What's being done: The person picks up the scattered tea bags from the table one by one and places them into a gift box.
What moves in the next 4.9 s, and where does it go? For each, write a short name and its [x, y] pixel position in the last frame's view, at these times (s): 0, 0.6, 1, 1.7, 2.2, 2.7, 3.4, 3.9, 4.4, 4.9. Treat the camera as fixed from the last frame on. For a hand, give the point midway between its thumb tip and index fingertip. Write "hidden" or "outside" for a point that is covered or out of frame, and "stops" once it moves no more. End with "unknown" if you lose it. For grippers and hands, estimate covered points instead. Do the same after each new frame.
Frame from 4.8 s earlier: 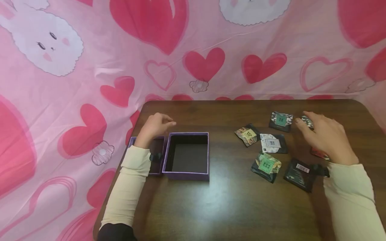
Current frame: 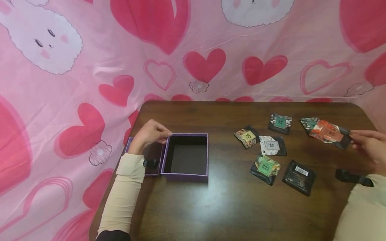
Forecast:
red-orange tea bag: [329, 133] [305, 131] [283, 128] [235, 132] [194, 142] [183, 145] [184, 161] stops
right hand: [353, 133] [325, 128] [302, 125] [248, 125] [206, 132] [194, 133] [215, 126] [242, 123] [278, 121] [291, 123]

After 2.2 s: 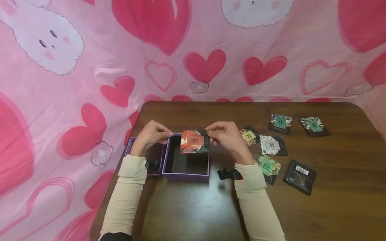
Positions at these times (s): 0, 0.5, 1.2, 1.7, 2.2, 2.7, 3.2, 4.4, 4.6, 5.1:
red-orange tea bag: [195, 142] [186, 144] [190, 161] stops
white tea bag: [273, 145] [273, 145] [273, 145] [273, 145] [273, 145] [273, 145] [273, 145] [276, 143] [276, 144] [282, 129]
right hand: [207, 132] [195, 133] [216, 126] [242, 123] [278, 120] [291, 123] [286, 133] [289, 138] [289, 136] [297, 122]

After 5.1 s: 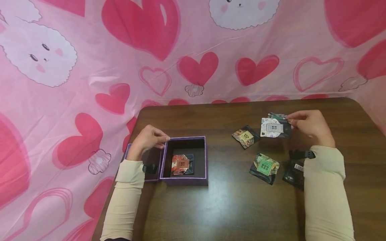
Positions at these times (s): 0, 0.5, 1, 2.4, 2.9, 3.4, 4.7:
white tea bag: [276, 128] [272, 122] [242, 128] [183, 146] [188, 166] stops
right hand: [292, 120] [288, 113] [256, 116] [195, 133] [205, 129] [231, 122] [249, 128]

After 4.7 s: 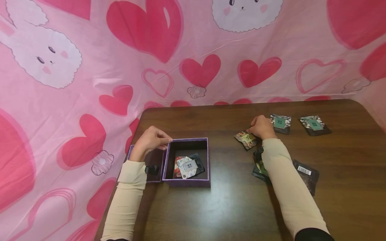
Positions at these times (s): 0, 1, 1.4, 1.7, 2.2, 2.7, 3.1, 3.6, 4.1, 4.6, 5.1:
yellow-label tea bag: [247, 139] [250, 132] [251, 119] [242, 122] [211, 134] [191, 142] [190, 143] [191, 161] stops
right hand: [251, 129] [259, 121] [262, 109] [254, 112] [220, 123] [200, 130] [199, 130] [197, 134] [208, 134] [232, 131] [273, 134]

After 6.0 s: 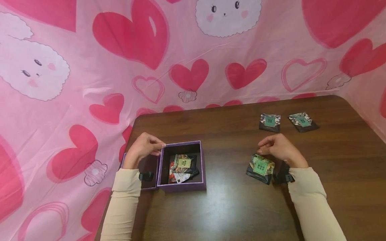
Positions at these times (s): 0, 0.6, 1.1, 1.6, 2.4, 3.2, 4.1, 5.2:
light green tea bag: [260, 169] [260, 169] [260, 169] [261, 164] [260, 155] [235, 139] [182, 153] [187, 169]
right hand: [260, 150] [257, 158] [257, 156] [259, 152] [262, 140] [245, 129] [191, 142] [216, 139]

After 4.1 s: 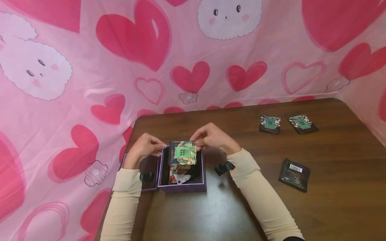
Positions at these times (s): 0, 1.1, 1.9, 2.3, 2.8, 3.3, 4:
light green tea bag: [183, 153] [188, 170] stops
right hand: [192, 143] [217, 140] [297, 140] [305, 142] [295, 161] [294, 163] [288, 161]

